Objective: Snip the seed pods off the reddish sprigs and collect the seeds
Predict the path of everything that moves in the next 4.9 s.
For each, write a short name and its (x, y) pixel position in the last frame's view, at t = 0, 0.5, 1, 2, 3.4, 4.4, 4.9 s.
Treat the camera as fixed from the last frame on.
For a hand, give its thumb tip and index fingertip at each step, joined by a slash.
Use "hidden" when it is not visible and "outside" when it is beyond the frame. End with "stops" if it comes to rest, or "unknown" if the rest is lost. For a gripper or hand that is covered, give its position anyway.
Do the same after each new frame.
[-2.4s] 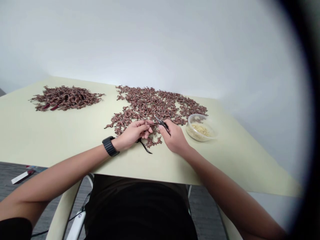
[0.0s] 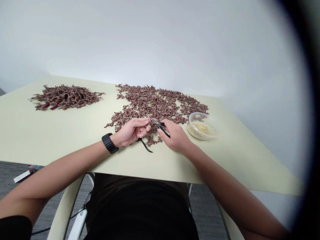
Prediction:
black-handled snips: (161, 125) (157, 125) (154, 123) (160, 124) (160, 124) (158, 124) (156, 127)
left hand: (149, 122)/(152, 124) (151, 123)/(156, 122) (149, 124)/(152, 114) (149, 122)/(151, 123) (148, 121)/(151, 122) (148, 121)/(151, 118) (147, 123)/(152, 116)
right hand: (160, 130)/(160, 127) (157, 129)/(157, 131) (156, 126)/(157, 134) (160, 129)/(160, 126) (159, 129)/(161, 127) (158, 129)/(159, 130) (158, 124)/(155, 134)

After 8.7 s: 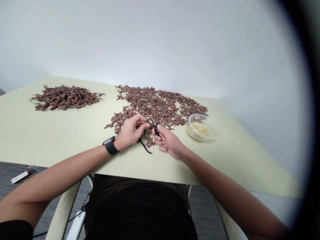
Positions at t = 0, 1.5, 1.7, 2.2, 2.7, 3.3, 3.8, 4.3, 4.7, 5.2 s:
black-handled snips: (156, 128) (156, 125) (154, 125) (155, 125) (153, 124) (156, 128) (161, 124) (160, 125) (160, 126) (156, 127)
right hand: (157, 126)/(155, 135) (155, 129)/(157, 134) (155, 129)/(155, 134) (155, 130)/(155, 133) (155, 129)/(153, 136) (157, 125)/(155, 134) (160, 128)/(161, 129) (159, 130)/(160, 129) (160, 130)/(160, 128) (158, 127)/(157, 135)

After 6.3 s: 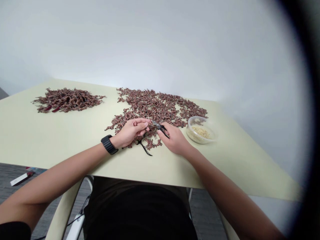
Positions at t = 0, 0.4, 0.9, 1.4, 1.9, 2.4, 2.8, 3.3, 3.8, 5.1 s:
left hand: (148, 124)/(151, 122) (149, 124)/(152, 122) (151, 126)/(150, 122) (146, 129)/(151, 121) (148, 124)/(150, 121) (148, 125)/(151, 122) (149, 126)/(151, 123) (149, 125)/(148, 127) (150, 124)/(150, 133) (152, 125)/(149, 135)

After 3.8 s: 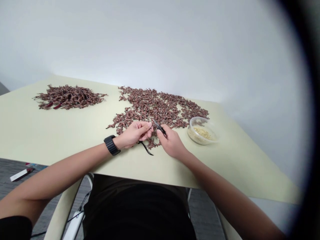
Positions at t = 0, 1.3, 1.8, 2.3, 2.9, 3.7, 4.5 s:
left hand: (153, 123)/(152, 133) (154, 125)/(151, 134) (154, 125)/(151, 135) (154, 126)/(150, 135) (145, 123)/(141, 128) (146, 126)/(141, 131) (146, 126)/(141, 131)

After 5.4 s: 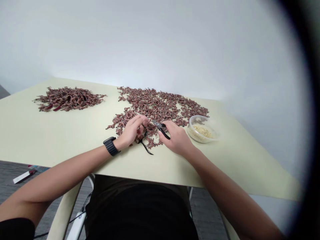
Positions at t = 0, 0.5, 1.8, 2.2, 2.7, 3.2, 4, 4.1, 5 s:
left hand: (145, 117)/(149, 123) (151, 122)/(152, 127) (149, 123)/(154, 129) (150, 125)/(154, 131) (150, 124)/(154, 130) (151, 124)/(153, 126) (150, 124)/(152, 120) stops
right hand: (160, 132)/(160, 126) (161, 132)/(162, 126) (161, 132)/(162, 128) (159, 134)/(159, 127) (159, 133)/(159, 128) (157, 131)/(156, 134) stops

